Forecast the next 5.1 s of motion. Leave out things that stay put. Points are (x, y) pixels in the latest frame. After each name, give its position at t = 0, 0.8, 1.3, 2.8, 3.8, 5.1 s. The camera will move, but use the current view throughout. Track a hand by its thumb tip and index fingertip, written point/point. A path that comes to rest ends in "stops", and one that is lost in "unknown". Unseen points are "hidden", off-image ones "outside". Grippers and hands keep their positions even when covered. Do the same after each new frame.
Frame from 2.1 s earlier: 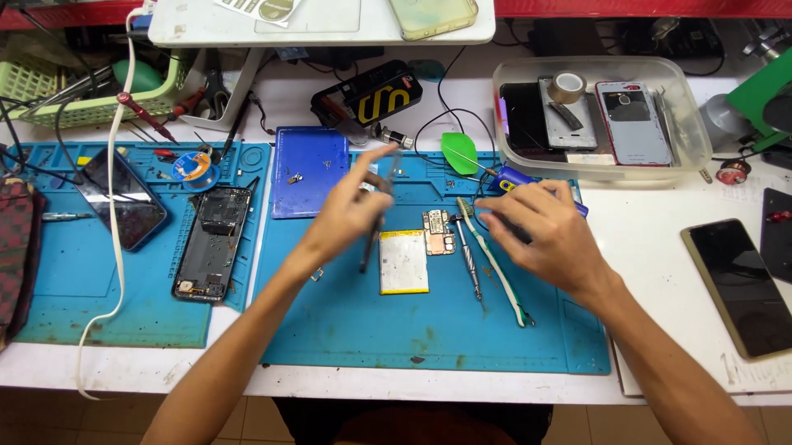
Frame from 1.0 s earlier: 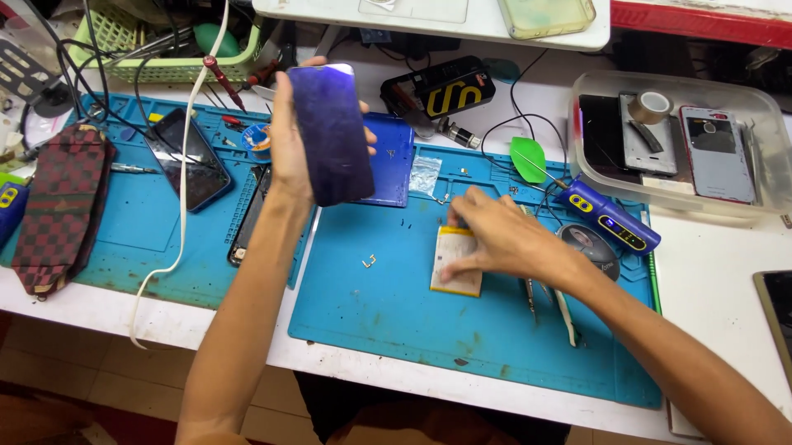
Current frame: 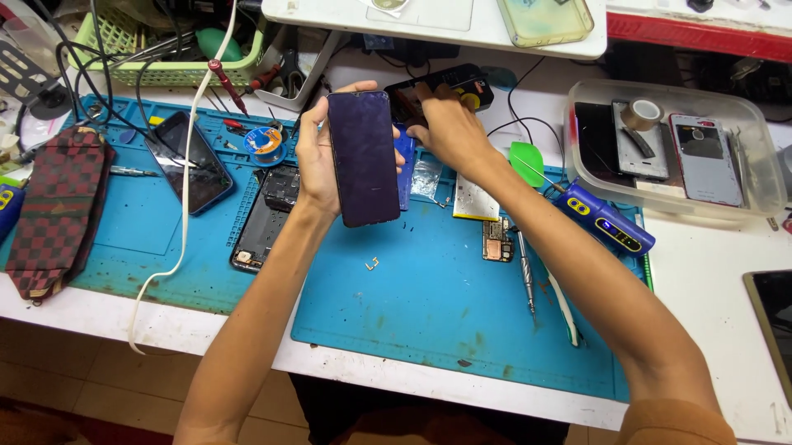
phone display panel: (364, 157) (361, 157) (364, 159) (367, 159) (436, 227) (460, 239)
phone mid-frame chassis: (363, 158) (359, 158) (363, 160) (366, 160) (435, 226) (460, 237)
thin flat metal pry tool: hidden hidden hidden hidden (552, 195) (561, 235)
left hand: (328, 99)/(378, 89) (322, 99)/(373, 91) (326, 101)/(378, 94) (329, 101)/(382, 93) (407, 168)/(457, 166) (441, 195)/(497, 197)
right hand: (407, 132)/(420, 109) (418, 220)/(425, 229) (444, 159)/(453, 161) (468, 172)/(454, 172) (497, 198)/(504, 185) (500, 216)/(510, 211)

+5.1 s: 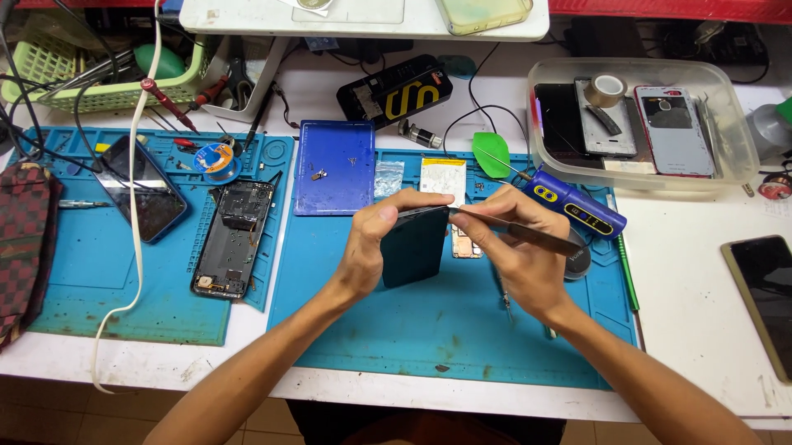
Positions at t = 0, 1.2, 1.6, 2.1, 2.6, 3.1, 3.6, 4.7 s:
phone display panel: (415, 246) (418, 239) (420, 241) (417, 250) (411, 246) (429, 228) (425, 227) (441, 240)
phone mid-frame chassis: (415, 244) (418, 236) (420, 238) (419, 248) (413, 243) (430, 226) (425, 224) (441, 237)
thin flat metal pry tool: (520, 231) (516, 247) (515, 251) (489, 274) (474, 286) (519, 252) (523, 229) (538, 226)
left hand: (389, 202)/(450, 198) (444, 235)/(430, 184) (445, 236)/(434, 220) (419, 260)/(426, 230) (400, 249)/(416, 223) (457, 249)/(399, 165) (442, 243)/(440, 180) (462, 260)/(463, 204)
right hand: (456, 217)/(466, 211) (451, 232)/(456, 225) (455, 228)/(450, 219) (449, 252)/(456, 253) (438, 265)/(444, 265) (473, 232)/(475, 233) (478, 223)/(479, 227) (495, 218)/(492, 222)

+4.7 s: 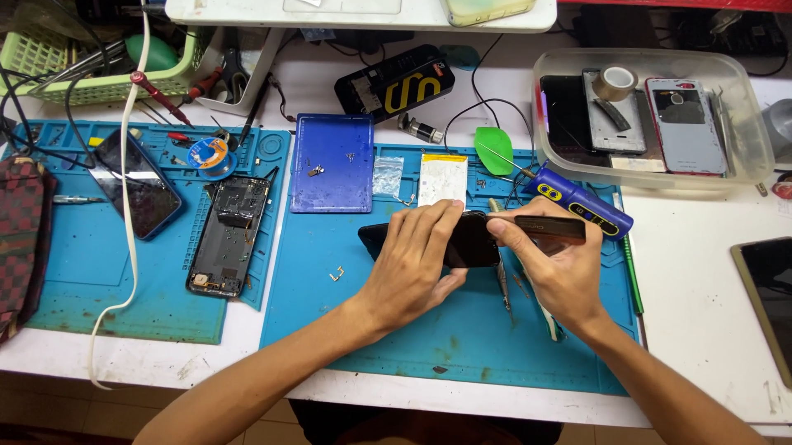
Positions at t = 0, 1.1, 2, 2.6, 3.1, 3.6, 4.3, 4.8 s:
phone display panel: (439, 240) (402, 201) (409, 234) (402, 236) (422, 252) (442, 270) (417, 219) (435, 195)
phone mid-frame chassis: (439, 237) (402, 201) (410, 234) (405, 235) (422, 252) (442, 270) (417, 219) (427, 199)
thin flat metal pry tool: (540, 229) (522, 235) (494, 268) (504, 283) (495, 257) (501, 238) (440, 151) (440, 149)
left hand: (461, 260)/(463, 205) (298, 160)/(355, 127) (374, 166)/(414, 171) (359, 169)/(397, 176) (396, 185)/(438, 202) (421, 204)/(465, 208) (365, 164)/(408, 153) (449, 249)/(433, 150)
right hand: (496, 219)/(492, 223) (480, 231)/(486, 229) (448, 262)/(451, 257) (457, 268)/(462, 263) (456, 253)/(456, 249) (481, 237)/(479, 235) (435, 279)/(454, 210) (445, 285)/(452, 211)

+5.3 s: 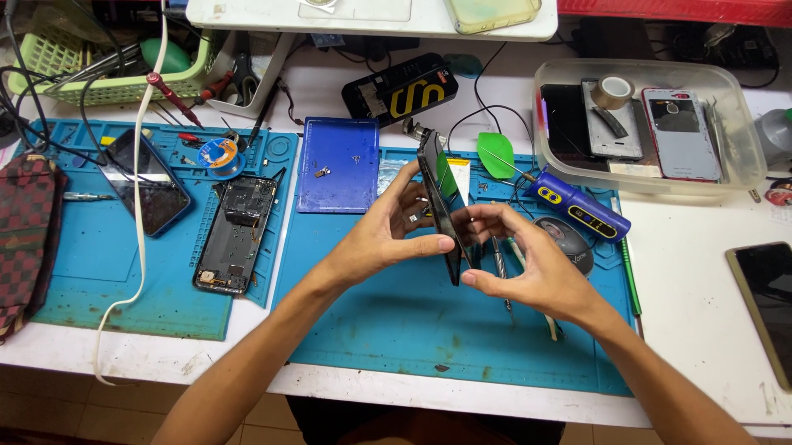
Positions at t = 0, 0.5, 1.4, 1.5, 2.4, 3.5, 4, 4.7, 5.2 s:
phone display panel: (445, 201) (448, 203) (459, 202) (458, 203) (475, 191) (527, 174) (472, 229) (446, 250) (448, 280)
phone mid-frame chassis: (438, 208) (441, 208) (428, 223) (427, 224) (436, 216) (402, 186) (412, 224) (426, 214) (426, 214)
left hand: (457, 249)/(445, 153) (464, 254)/(435, 156) (434, 253)/(429, 156) (434, 253)/(429, 155) (441, 254)/(433, 152) (396, 196)/(408, 149) (407, 215)/(413, 200) (439, 206)/(449, 199) (446, 233)/(453, 230)
right hand: (458, 279)/(461, 212) (457, 275)/(459, 210) (466, 264)/(483, 198) (462, 266)/(480, 202) (498, 246)/(472, 214) (532, 223)/(515, 158) (476, 245)/(470, 189) (456, 265)/(445, 229) (476, 247)/(466, 216)

